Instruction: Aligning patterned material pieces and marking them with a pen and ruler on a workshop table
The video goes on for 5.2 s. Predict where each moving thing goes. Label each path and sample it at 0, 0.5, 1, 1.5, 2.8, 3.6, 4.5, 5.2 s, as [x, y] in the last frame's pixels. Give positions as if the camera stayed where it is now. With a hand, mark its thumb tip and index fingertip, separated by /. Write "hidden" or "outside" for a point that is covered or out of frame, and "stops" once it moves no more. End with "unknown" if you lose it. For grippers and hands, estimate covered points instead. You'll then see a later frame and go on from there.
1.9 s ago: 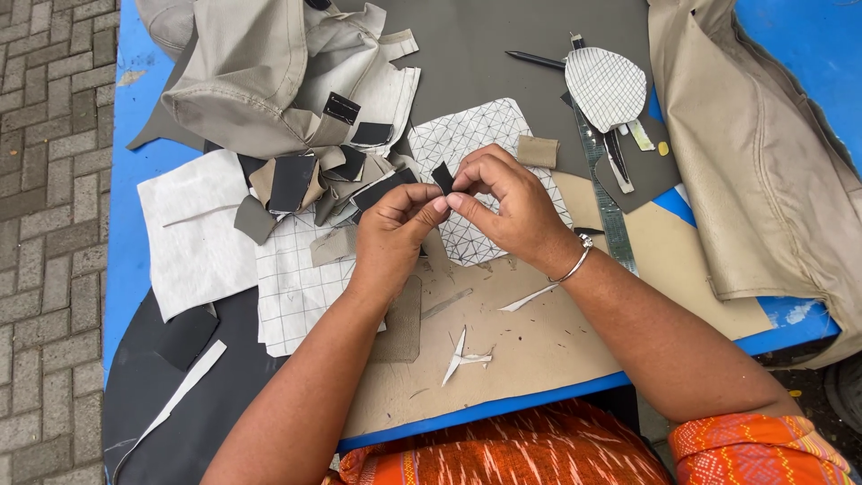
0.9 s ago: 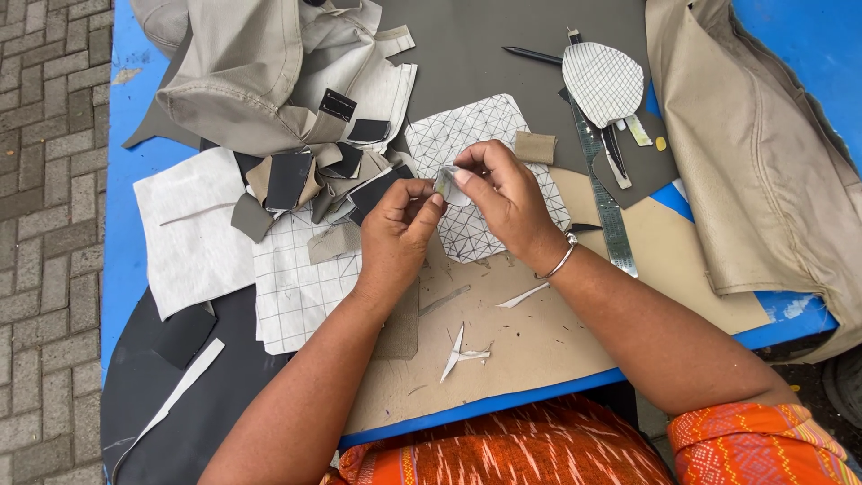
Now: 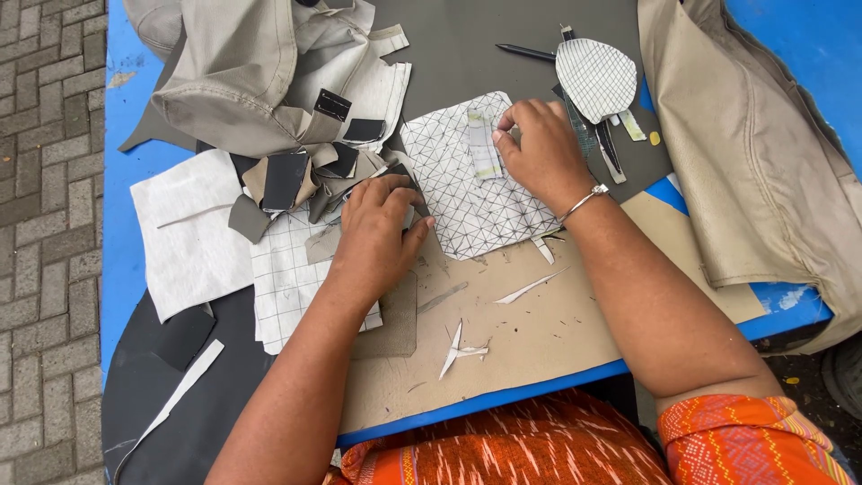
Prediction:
small paper strip with green marks: [482, 144] [480, 144] [416, 170] [422, 206] stops
tan square swatch: [509, 143] [491, 143] [483, 157] [475, 168] [475, 168] hidden hidden hidden
metal ruler: [582, 135] [582, 135] [582, 135] [570, 112] [520, 157] [568, 138] [588, 127] [513, 207]
white sheet with square grid: [299, 278] [299, 278] [299, 278] [299, 278] [305, 290] [378, 237] [501, 190] [501, 190]
oval grid-patterned piece: [595, 78] [595, 78] [595, 78] [594, 80] [562, 98] [591, 30] stops
long black strip: [607, 145] [607, 145] [607, 145] [607, 145] [607, 145] hidden hidden [619, 118]
left hand: [428, 220]/[417, 206] [441, 234]/[436, 212] [469, 255]/[459, 222] [474, 249]/[464, 210] [246, 278]/[215, 238] [279, 215]/[283, 181] [385, 224]/[382, 215] [509, 235]/[485, 192]
right hand: [498, 135]/[503, 128] [503, 135]/[499, 125] [444, 191]/[425, 173] [559, 153]/[572, 123] [551, 168]/[513, 121] [578, 124]/[543, 92] [594, 115]/[567, 83] [501, 149]/[496, 137]

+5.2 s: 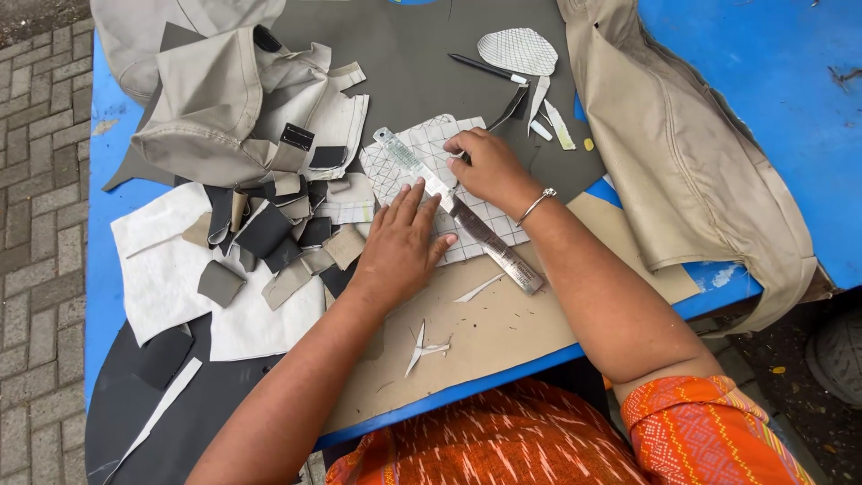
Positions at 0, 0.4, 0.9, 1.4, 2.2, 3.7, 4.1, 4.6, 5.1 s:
metal ruler: [457, 207] [444, 220] [433, 228] [435, 227] [438, 233] [439, 234] [441, 232] stops
white sheet with square grid: [465, 195] [465, 195] [465, 195] [465, 195] [434, 202] [438, 213] stops
black pen with white end: [488, 67] [488, 67] [450, 103] [430, 156] [424, 150] [418, 156] [424, 147] [419, 148] [423, 142]
long black strip: [504, 116] [532, 109] stops
left hand: [458, 235]/[436, 198] [445, 259]/[431, 216] [439, 248]/[418, 226] [439, 238]/[413, 196] [440, 242]/[405, 202] [428, 238]/[402, 204] [430, 235]/[404, 200] [433, 234]/[407, 198] [435, 242]/[418, 203]
right hand: [451, 160]/[446, 149] [492, 91]/[503, 89] [495, 106]/[482, 98] [451, 163]/[431, 145] [426, 145]/[417, 129] [422, 167]/[416, 158] [427, 158]/[421, 156] [424, 158]/[418, 152] [426, 154]/[421, 149]

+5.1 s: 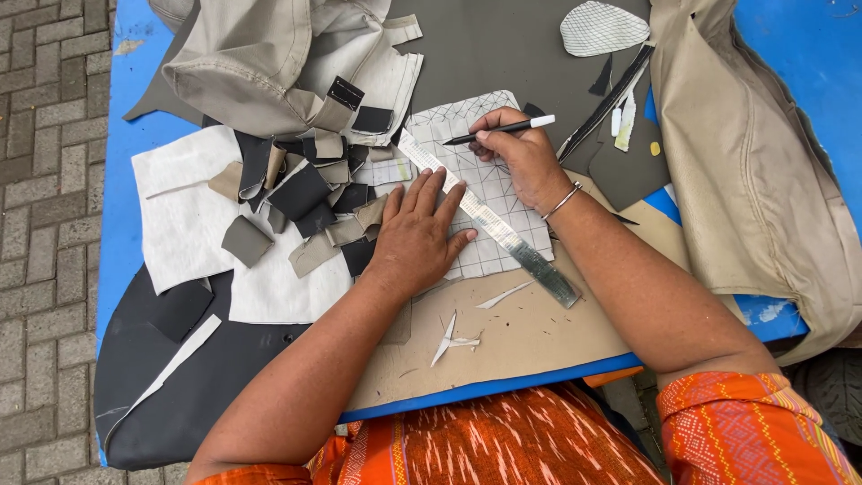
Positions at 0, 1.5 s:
black pen with white end: [500, 129] [487, 144]

